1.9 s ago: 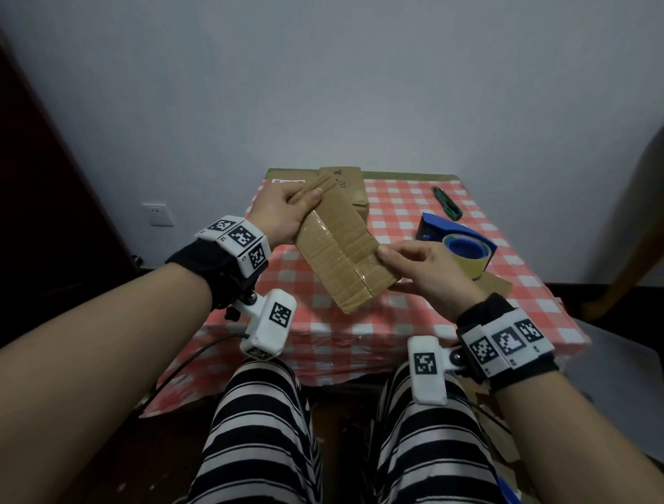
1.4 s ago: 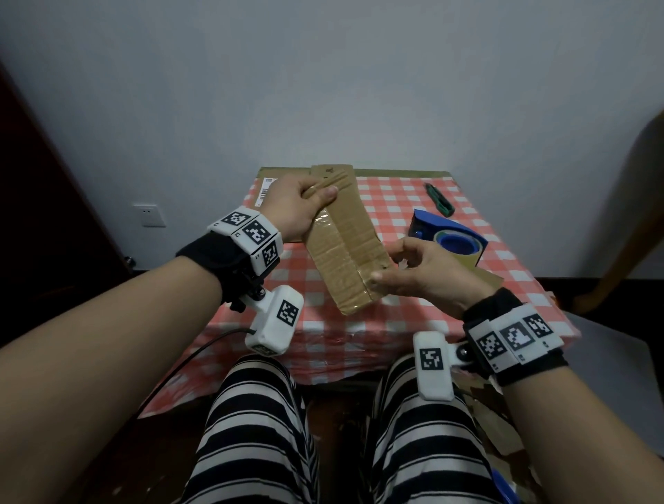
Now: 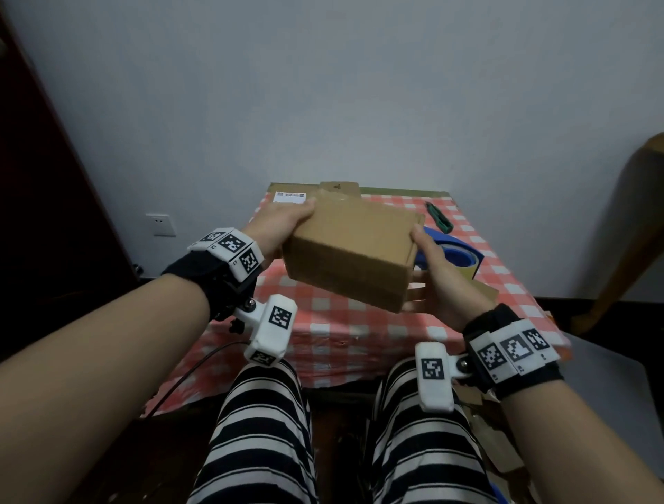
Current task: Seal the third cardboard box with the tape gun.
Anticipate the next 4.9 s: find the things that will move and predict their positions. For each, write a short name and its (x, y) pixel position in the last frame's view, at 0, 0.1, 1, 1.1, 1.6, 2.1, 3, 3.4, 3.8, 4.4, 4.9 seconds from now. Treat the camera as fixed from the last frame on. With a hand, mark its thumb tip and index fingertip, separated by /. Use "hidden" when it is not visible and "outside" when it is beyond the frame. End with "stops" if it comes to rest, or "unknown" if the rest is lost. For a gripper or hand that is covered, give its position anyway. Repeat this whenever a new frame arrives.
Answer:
taped cardboard box with shipping label: (353, 249) (358, 254) (366, 250) (364, 264) (354, 278) (357, 283) (358, 282) (348, 291) (355, 293) (359, 288) (368, 244)
blue tape gun: (454, 253) (454, 253) (454, 253) (454, 253) (454, 253) (454, 253) (454, 253) (443, 250) (441, 253) (444, 258) (463, 226)
left hand: (316, 197)/(312, 209) (330, 207)/(331, 216) (331, 206)/(332, 231) (335, 225)/(323, 247) (346, 266)/(329, 240) (351, 288)/(344, 241) (349, 289)/(338, 249) (363, 260)/(346, 221) (374, 249)/(359, 253) (354, 294)/(368, 254) (366, 209)/(348, 241)
right hand: (408, 227)/(397, 243) (422, 226)/(400, 242) (414, 253)/(395, 278) (418, 248)/(396, 272) (368, 270)/(369, 260) (369, 261)/(369, 251) (381, 260)/(373, 255) (448, 270)/(443, 253) (463, 263)/(465, 248) (465, 268)/(472, 268) (478, 251)/(475, 247)

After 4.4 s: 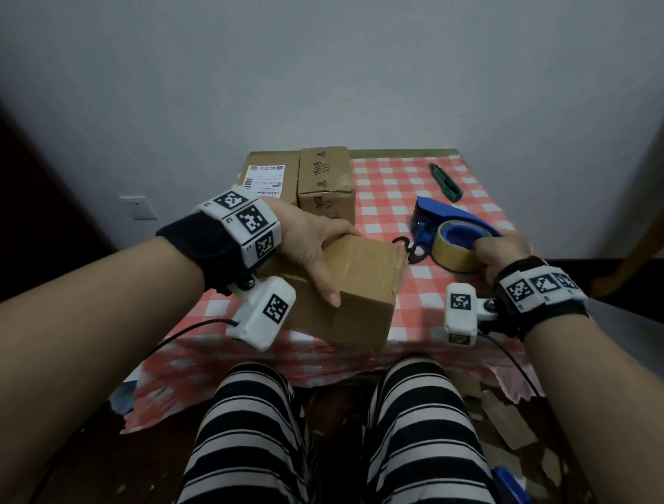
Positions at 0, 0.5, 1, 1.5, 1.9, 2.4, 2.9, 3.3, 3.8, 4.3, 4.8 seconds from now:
taped cardboard box with shipping label: (344, 290) (353, 234) (351, 275) (348, 256) (355, 254) (352, 262) (357, 255) (338, 257) (339, 274) stops
blue tape gun: (452, 235) (476, 198) (432, 204) (437, 182) (482, 134) (440, 182) (434, 184) (409, 175) (410, 181) (422, 200) (425, 195)
left hand: (335, 304)/(356, 244) (347, 189)/(331, 228) (335, 249)/(322, 269) (312, 233)/(308, 256) (310, 237)/(314, 264) (314, 210)/(322, 248) (327, 242)/(321, 257) (308, 215)/(287, 211) (330, 191)/(359, 216) (359, 224)/(378, 229) (371, 212)/(374, 208)
right hand: (477, 247)/(486, 244) (495, 229)/(490, 222) (445, 252)/(426, 242) (445, 228)/(420, 216) (471, 203)/(449, 181) (451, 228)/(448, 214) (457, 223)/(453, 214) (441, 207)/(439, 193) (454, 196)/(458, 179) (462, 197)/(472, 178) (432, 225)/(420, 227)

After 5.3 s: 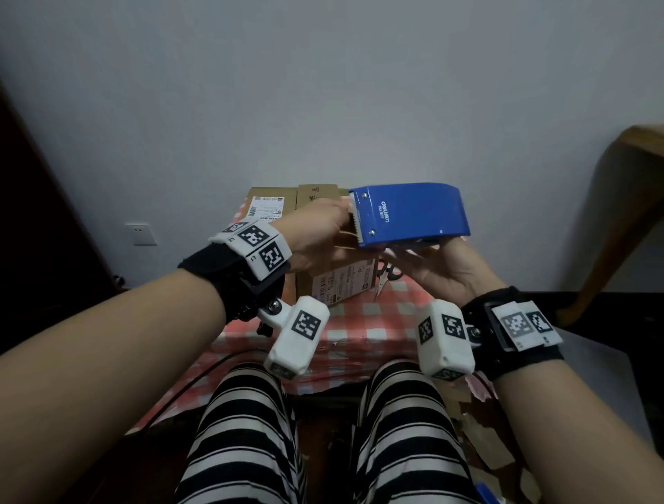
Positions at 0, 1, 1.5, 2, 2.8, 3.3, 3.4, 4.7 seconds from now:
blue tape gun: (409, 214) (419, 214) (403, 201) (391, 179) (367, 208) (376, 200) (380, 203) (400, 198)
left hand: (365, 223)/(385, 215) (334, 224)/(334, 227) (333, 223)/(335, 225) (332, 203)/(322, 199) (327, 201)/(302, 205) (335, 198)/(312, 199) (341, 202)/(316, 200) (314, 231)/(312, 231)
right hand: (406, 226)/(406, 222) (429, 227)/(436, 222) (408, 219)/(405, 218) (423, 163)/(389, 182) (367, 219)/(357, 232) (377, 205)/(376, 210) (384, 198)/(381, 200) (377, 192)/(387, 186)

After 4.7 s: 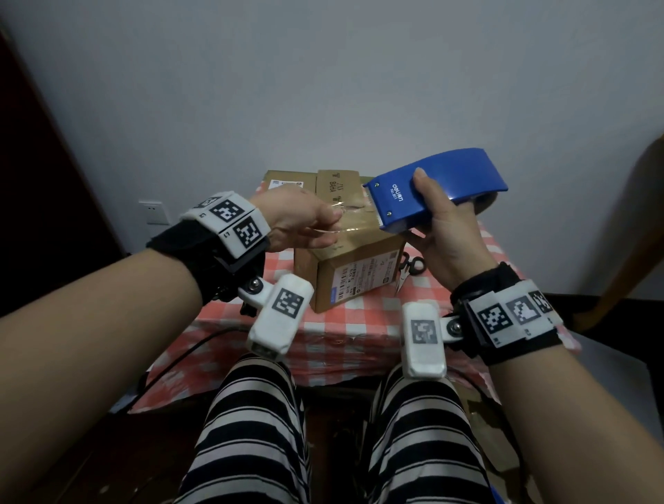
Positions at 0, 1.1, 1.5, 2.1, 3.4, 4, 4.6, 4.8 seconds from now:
blue tape gun: (436, 188) (409, 201) (405, 202) (401, 205) stops
left hand: (341, 219)/(339, 219) (332, 236)/(318, 234) (319, 243)/(324, 249) (323, 250)/(322, 254) (327, 252)/(321, 255) (333, 255)/(335, 250) (341, 253)/(330, 251) (343, 257)/(331, 250)
right hand: (413, 180)/(422, 175) (386, 195)/(397, 188) (381, 198)/(394, 190) (376, 201)/(391, 194) (378, 209)/(393, 199) stops

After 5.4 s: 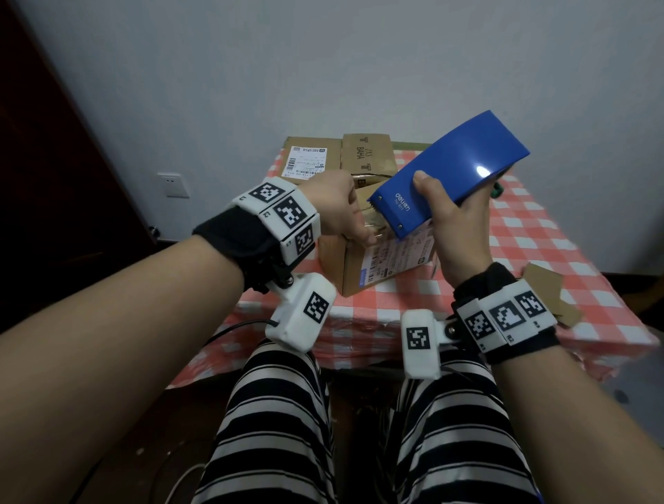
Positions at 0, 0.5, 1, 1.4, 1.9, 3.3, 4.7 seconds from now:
blue tape gun: (449, 173) (451, 170) (457, 170) (455, 172) (453, 172) (446, 145) (516, 208)
left hand: (377, 240)/(357, 225) (377, 240)/(357, 224) (377, 239)/(360, 226) (386, 229)/(364, 223) (392, 230)/(372, 215) (384, 233)/(376, 225) (388, 240)/(375, 220)
right hand: (420, 172)/(442, 161) (427, 168)/(453, 151) (437, 167)/(463, 148) (425, 172)/(458, 150) (421, 173)/(443, 158) (392, 179)/(425, 140) (511, 184)/(549, 199)

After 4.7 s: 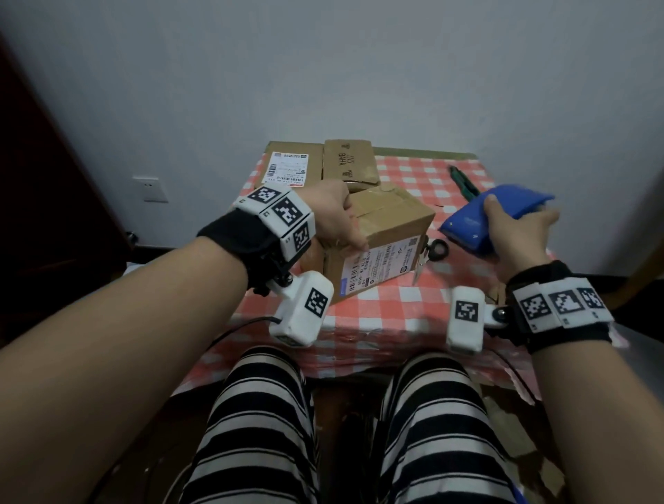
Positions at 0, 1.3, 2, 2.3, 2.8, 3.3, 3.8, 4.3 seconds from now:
taped cardboard box with shipping label: (376, 242) (376, 242) (371, 244) (361, 249) (365, 249) (366, 251) (359, 249) (358, 246)
blue tape gun: (494, 216) (491, 240) (492, 230) stops
left hand: (369, 249)/(356, 229) (367, 241)/(352, 225) (333, 254)/(341, 212) (341, 225)/(342, 218) (333, 214)/(336, 208) (353, 251)/(326, 201) (337, 246)/(318, 200) (312, 198)/(312, 187)
right hand: (489, 192)/(525, 207) (499, 235)/(503, 240) (458, 196)/(449, 167) (357, 203)/(353, 198) (361, 237)/(366, 204) (367, 205)/(365, 193) (353, 196)/(362, 195) (389, 210)/(363, 198)

